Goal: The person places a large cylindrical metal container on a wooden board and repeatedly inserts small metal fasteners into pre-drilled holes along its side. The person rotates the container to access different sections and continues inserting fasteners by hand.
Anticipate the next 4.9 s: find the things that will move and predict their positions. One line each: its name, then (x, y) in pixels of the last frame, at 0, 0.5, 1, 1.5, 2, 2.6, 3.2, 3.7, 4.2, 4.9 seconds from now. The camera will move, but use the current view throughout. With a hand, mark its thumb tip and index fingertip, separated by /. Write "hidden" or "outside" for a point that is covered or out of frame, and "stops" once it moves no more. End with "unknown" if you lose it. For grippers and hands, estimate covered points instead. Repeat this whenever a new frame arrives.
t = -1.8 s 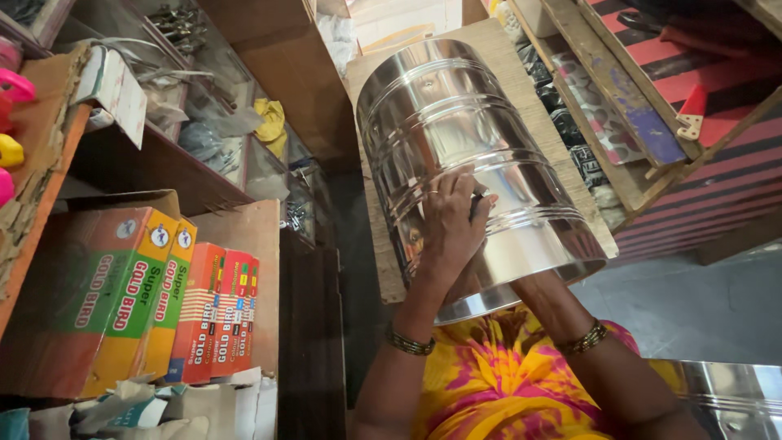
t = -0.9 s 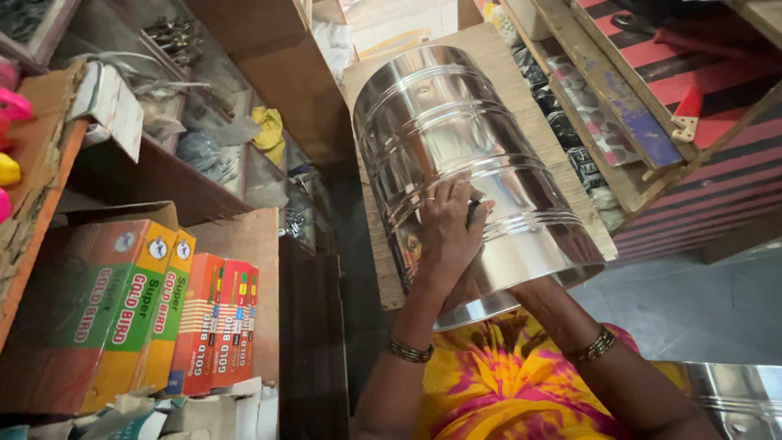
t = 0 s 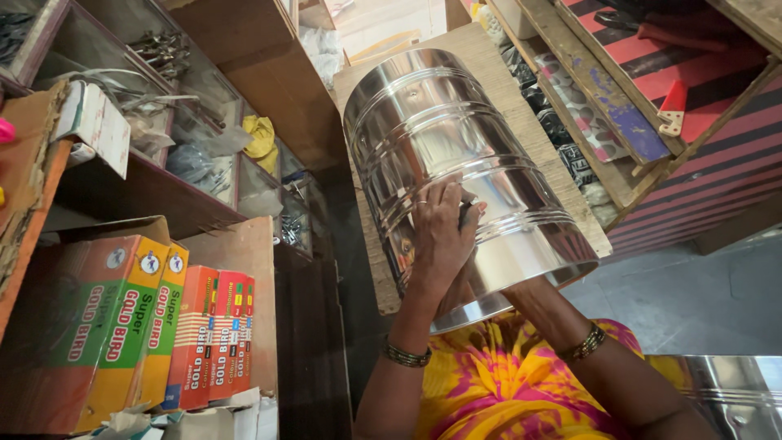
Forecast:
large ribbed steel container: (458, 187) (456, 187) (457, 185) (446, 193) (497, 191) (476, 190) (463, 187) (466, 192) (471, 191) (469, 198)
small metal fastener: (468, 202) (465, 202) (467, 199) (448, 207) (490, 199) (476, 202) stops
left hand: (482, 205)/(467, 195) (480, 206)/(464, 187) (482, 204)/(465, 184) (463, 203)/(446, 189) (508, 203)/(495, 196) (492, 205)/(477, 195) (483, 212)/(469, 202) (485, 212)/(471, 201) stops

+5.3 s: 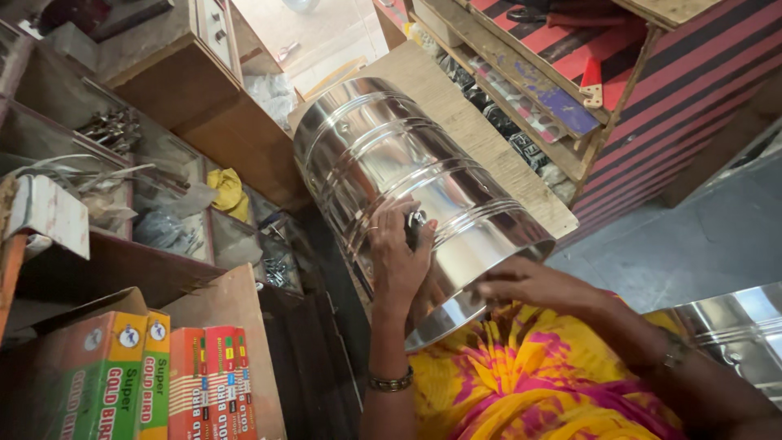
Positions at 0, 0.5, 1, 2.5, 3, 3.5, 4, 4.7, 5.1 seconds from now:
large ribbed steel container: (413, 208) (419, 204) (446, 192) (465, 191) (464, 189) (457, 183) (459, 187) (456, 195) (455, 194)
small metal fastener: (417, 219) (431, 210) (431, 210) (431, 210) hidden hidden hidden hidden hidden
left hand: (432, 222)/(416, 206) (459, 224)/(422, 189) (436, 314)/(407, 277) (546, 217)/(503, 175) (543, 218)/(501, 175) (542, 215)/(504, 175) (540, 219)/(501, 179) (536, 218)/(499, 179) (484, 187)/(464, 161)
right hand: (483, 286)/(476, 291) (510, 244)/(503, 203) (577, 226)/(561, 189) outside outside outside outside outside (495, 142)/(486, 148)

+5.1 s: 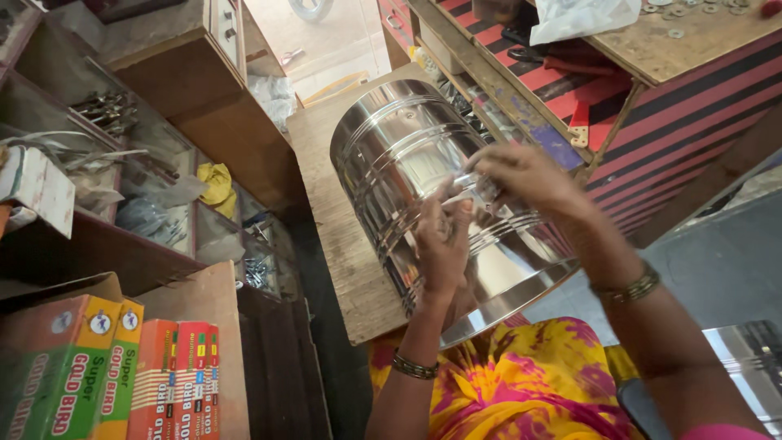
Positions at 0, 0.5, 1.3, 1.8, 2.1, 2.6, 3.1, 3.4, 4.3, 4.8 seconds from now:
small metal fastener: (464, 182) (444, 207) (447, 196) (439, 197) (436, 197) (438, 200) (439, 198) (438, 198) (439, 199) (435, 207)
left hand: (471, 204)/(454, 177) (454, 210)/(446, 202) (447, 198)/(444, 194) (438, 202)/(435, 200) stops
right hand: (485, 162)/(476, 167) (454, 195)/(451, 200) (463, 190)/(455, 183) (454, 193)/(443, 184) (453, 192)/(441, 187) (453, 189)/(443, 191) (455, 191)/(444, 187) (454, 192)/(444, 191) (453, 191)/(444, 195) (490, 161)/(483, 151)

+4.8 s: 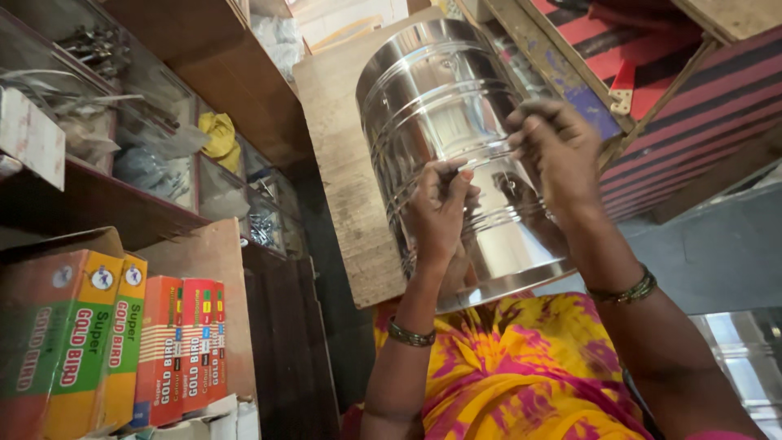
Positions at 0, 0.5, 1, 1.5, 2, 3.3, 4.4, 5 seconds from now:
large ribbed steel container: (459, 164) (457, 163) (457, 170) (458, 170) (461, 171) (467, 169) (458, 181) (455, 182)
small metal fastener: (462, 172) (481, 182) (488, 182) (494, 186) (495, 189) (493, 180) (472, 187) (464, 185)
left hand: (468, 172)/(465, 169) (477, 182)/(472, 173) (488, 176)/(482, 173) (495, 179)/(483, 177) (500, 185)/(489, 180) (511, 182)/(492, 172) (493, 188)/(477, 182) (482, 188)/(469, 183)
right hand: (530, 122)/(523, 110) (565, 195)/(558, 184) (555, 198)/(549, 186) (557, 203)/(549, 191) (562, 202)/(554, 190) (510, 198)/(497, 190) (497, 197)/(484, 186) (492, 199)/(479, 188)

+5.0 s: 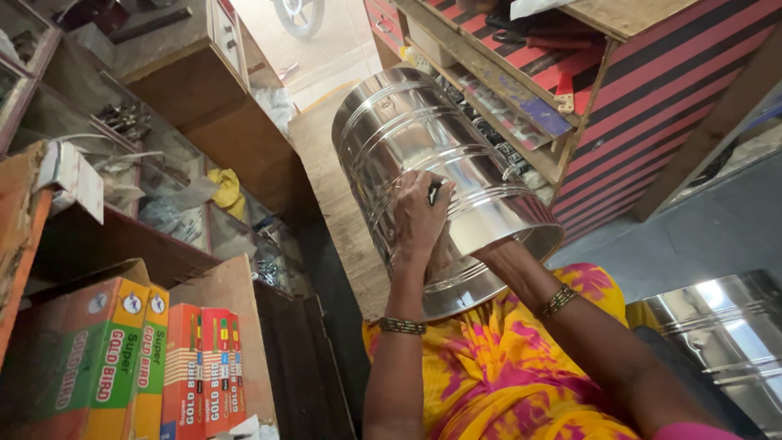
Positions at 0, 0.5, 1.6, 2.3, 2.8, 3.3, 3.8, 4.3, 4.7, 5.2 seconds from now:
right hand: (467, 201)/(456, 193) (468, 204)/(456, 196) (465, 212)/(454, 204) (459, 226)/(447, 216) (464, 229)/(450, 221) (477, 223)/(461, 215) (475, 221)/(460, 214) stops

